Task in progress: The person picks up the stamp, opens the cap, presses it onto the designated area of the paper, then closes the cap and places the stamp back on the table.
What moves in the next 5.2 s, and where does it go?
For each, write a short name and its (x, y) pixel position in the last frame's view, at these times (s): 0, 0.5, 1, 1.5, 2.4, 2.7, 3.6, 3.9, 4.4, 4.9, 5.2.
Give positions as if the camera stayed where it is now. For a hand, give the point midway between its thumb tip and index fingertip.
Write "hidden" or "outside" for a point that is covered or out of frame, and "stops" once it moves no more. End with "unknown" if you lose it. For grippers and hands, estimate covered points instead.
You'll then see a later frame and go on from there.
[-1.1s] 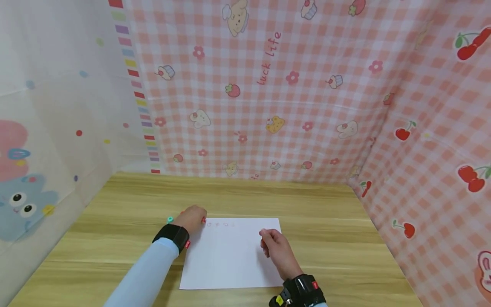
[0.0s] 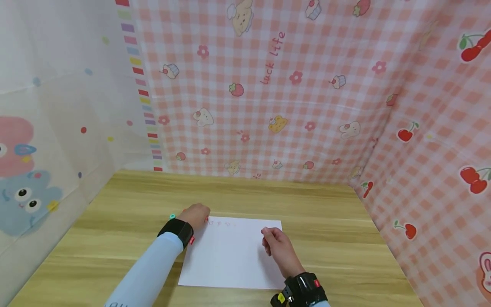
small red stamp: (207, 219) (205, 210) (211, 215) (226, 229) (247, 235) (249, 236) (249, 236) (248, 232) (242, 226) (234, 223) (227, 220)
left hand: (206, 216) (205, 210) (215, 215) (229, 227) (249, 233) (250, 234) (252, 234) (249, 232) (243, 226) (236, 222) (231, 220)
right hand: (261, 227) (261, 229) (261, 229) (258, 230) (255, 229) (254, 230) (252, 228) (251, 227) (253, 223) (254, 235) (259, 245)

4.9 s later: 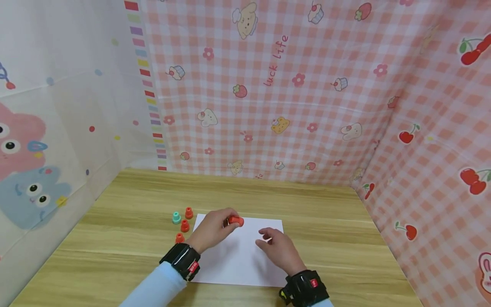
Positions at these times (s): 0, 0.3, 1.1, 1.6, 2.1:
small red stamp: (236, 221) (230, 218) (191, 202) (173, 208) (168, 219)
left hand: (239, 220) (234, 218) (199, 203) (180, 208) (175, 220)
right hand: (256, 234) (261, 243) (261, 247) stops

